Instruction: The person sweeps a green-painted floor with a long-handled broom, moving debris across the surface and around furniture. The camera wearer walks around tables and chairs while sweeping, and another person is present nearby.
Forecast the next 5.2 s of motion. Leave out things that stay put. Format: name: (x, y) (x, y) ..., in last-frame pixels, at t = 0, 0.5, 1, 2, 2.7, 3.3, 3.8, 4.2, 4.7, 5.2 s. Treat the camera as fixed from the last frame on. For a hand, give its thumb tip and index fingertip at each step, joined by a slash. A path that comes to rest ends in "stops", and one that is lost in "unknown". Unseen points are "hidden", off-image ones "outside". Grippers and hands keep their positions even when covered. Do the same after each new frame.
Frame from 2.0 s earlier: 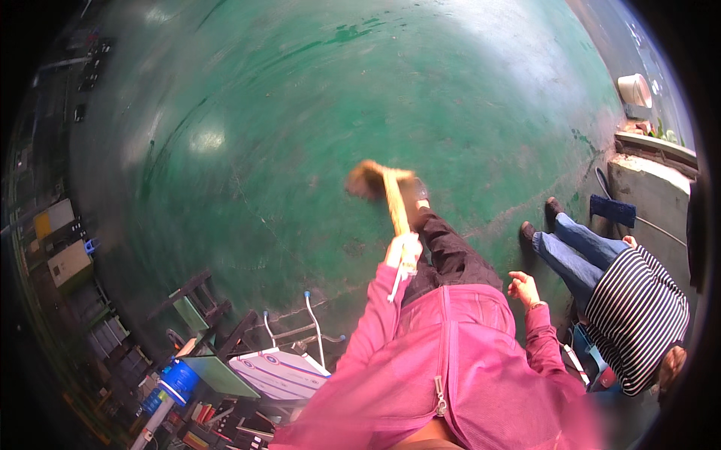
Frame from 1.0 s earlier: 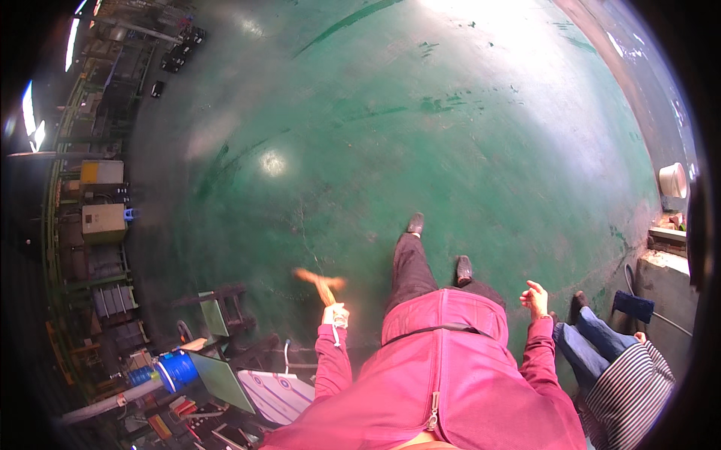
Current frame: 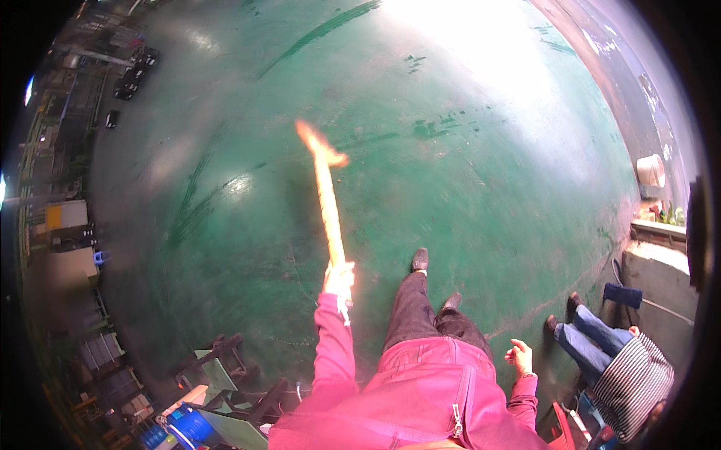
straw broom with yellow handle: (324, 186) (342, 241) (416, 129) (480, 170) (586, 261) (551, 156) (561, 101) (621, 239) (594, 154) (630, 160)
left hand: (351, 265)/(343, 263) (375, 259)/(372, 265) (412, 230)/(398, 202) (441, 205)/(440, 199) (550, 267)/(552, 264) (519, 158)/(517, 156) (536, 132)/(537, 123) (606, 248)/(604, 247) (579, 162)/(576, 159) (615, 172)/(614, 165)
right hand: (515, 346)/(512, 341) (507, 368)/(504, 363) (505, 373)/(503, 365) (510, 378)/(509, 371) (521, 352)/(519, 346) (524, 331)/(520, 325) (532, 320)/(529, 314) (572, 316)/(569, 311) (575, 324)/(572, 320) (566, 312)/(563, 306)

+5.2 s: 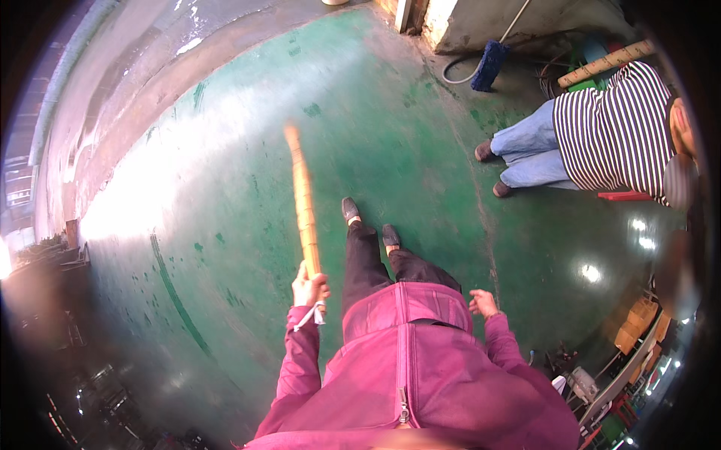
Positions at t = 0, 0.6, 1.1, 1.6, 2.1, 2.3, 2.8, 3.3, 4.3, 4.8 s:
straw broom with yellow handle: (303, 197) (402, 122) (233, 215) (247, 129) (398, 61) (353, 62) (224, 112) (332, 3) (202, 131) (193, 185)
left hand: (323, 277)/(315, 261) (399, 157)/(397, 154) (251, 236)/(249, 238) (256, 199)/(251, 187) (403, 95)/(399, 90) (350, 89)/(347, 88) (248, 122)/(245, 127) (321, 36)/(323, 35) (219, 146)/(222, 149) (237, 184)/(235, 189)
right hand: (477, 297)/(470, 293) (457, 306)/(454, 300) (452, 252)/(445, 247) (440, 227)/(432, 223) (472, 205)/(466, 203) (476, 171)/(470, 170) (454, 121)/(446, 122) (439, 123)/(434, 124) (424, 71)/(420, 75) (430, 63)/(425, 68)

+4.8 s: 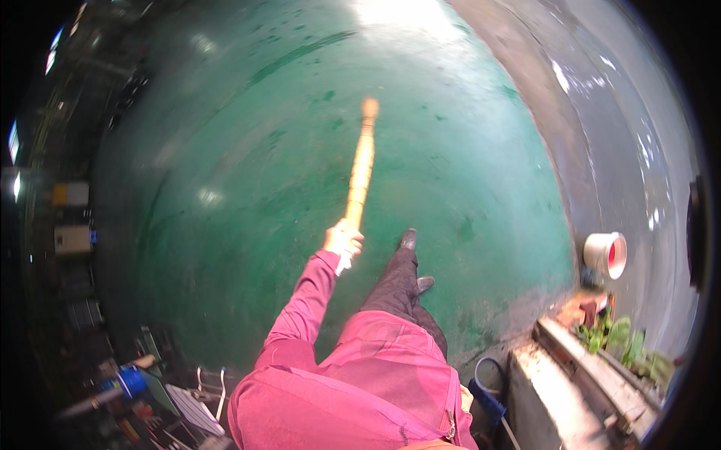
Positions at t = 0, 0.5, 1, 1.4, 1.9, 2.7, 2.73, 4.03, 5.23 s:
straw broom with yellow handle: (363, 166) (408, 253) (248, 197) (254, 247) (353, 319) (208, 197) (208, 205) (178, 150) (191, 148)
left hand: (357, 231)/(354, 223) (388, 268)/(383, 268) (266, 230)/(264, 227) (313, 310)/(313, 316) (357, 303)/(363, 310) (235, 201)/(238, 208) (237, 210)/(239, 218) (202, 149)/(201, 152) (199, 173)/(196, 172)
right hand: (461, 389)/(461, 382) (461, 333)/(461, 326) (430, 243)/(428, 240) (394, 157)/(392, 160) (354, 107)/(353, 113) (412, 102)/(408, 107) (415, 104)/(411, 109) (310, 121)/(312, 125) (316, 181)/(318, 180)

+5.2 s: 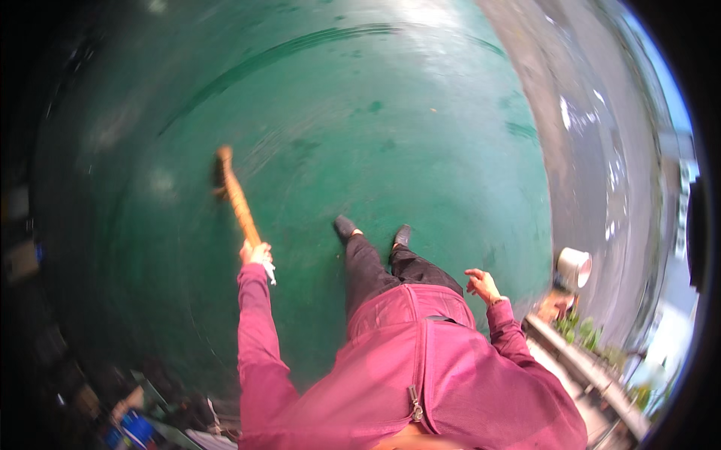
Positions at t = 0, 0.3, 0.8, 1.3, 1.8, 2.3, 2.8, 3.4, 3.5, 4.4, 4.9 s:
straw broom with yellow handle: (235, 197) (333, 166) (526, 261) (474, 156) (301, 85) (521, 102) (545, 170) (460, 69) (480, 65) (467, 68) (460, 19)
left hand: (267, 245)/(259, 243) (332, 273)/(313, 247) (498, 284)/(497, 275) (443, 177)/(439, 175) (311, 134)/(305, 133) (487, 149)/(483, 143) (381, 126)/(382, 117) (385, 137)/(383, 131) (380, 126)/(378, 119) (394, 155)/(386, 151) (360, 162)/(355, 158)
right hand: (474, 279)/(467, 273) (474, 290)/(468, 284) (483, 312)/(480, 306) (429, 343)/(427, 336) (495, 172)/(490, 165) (479, 130)/(470, 135) (521, 172)/(520, 174) (469, 117)/(468, 120) (496, 133)/(493, 131) (475, 114)/(476, 112) (490, 75)/(487, 73)

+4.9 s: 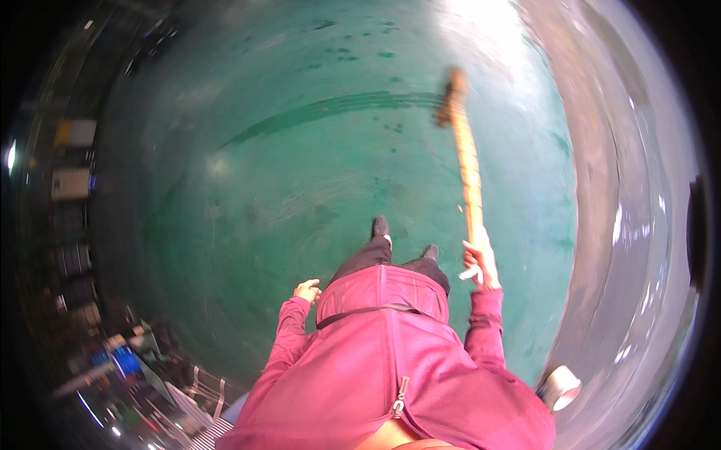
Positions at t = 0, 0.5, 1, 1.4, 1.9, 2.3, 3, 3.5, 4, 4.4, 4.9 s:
straw broom with yellow handle: (466, 155) (524, 175) (347, 89) (504, 99) (547, 138) (399, 81) (429, 30) (407, 32) (353, 1) (502, 29) (429, 21)
left hand: (315, 290)/(317, 281) (305, 286)/(306, 280) (315, 229)/(317, 221) (320, 239)/(321, 234) (322, 221)/(326, 216) (327, 229)/(330, 220) (285, 202)/(287, 200) (283, 159)/(286, 158) (279, 117)/(282, 117) (290, 90)/(295, 91) (281, 84)/(286, 87)
right hand: (467, 245)/(472, 236) (521, 183)/(516, 184) (384, 123)/(382, 125) (496, 158)/(502, 156) (541, 147)/(538, 145) (402, 121)/(408, 112) (437, 64)/(441, 62) (399, 59)/(409, 55) (368, 19)/(373, 22) (481, 45)/(484, 47) (409, 51)/(428, 47)

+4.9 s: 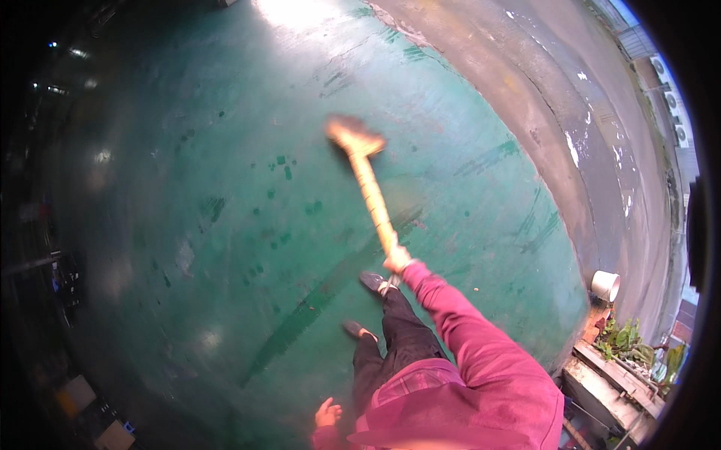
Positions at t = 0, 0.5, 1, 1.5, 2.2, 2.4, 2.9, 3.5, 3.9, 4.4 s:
straw broom with yellow handle: (366, 180) (267, 269) (510, 152) (446, 84) (248, 179) (272, 87) (268, 77) (163, 139) (290, 1) (266, 32)
left hand: (333, 407)/(331, 398) (291, 376)/(287, 366) (261, 320)/(260, 309) (297, 252)/(299, 243) (314, 276)/(311, 267) (330, 304)/(328, 297) (278, 311)/(276, 306) (254, 293)/(252, 288) (241, 243)/(241, 241) (230, 220)/(232, 225)
right hand: (388, 259)/(398, 231) (332, 309)/(336, 310) (485, 212)/(495, 204) (438, 118)/(439, 119) (323, 181)/(310, 181) (366, 104)/(354, 93) (284, 106)/(289, 96) (213, 128)/(214, 130) (304, 29)/(307, 28) (278, 60)/(283, 55)

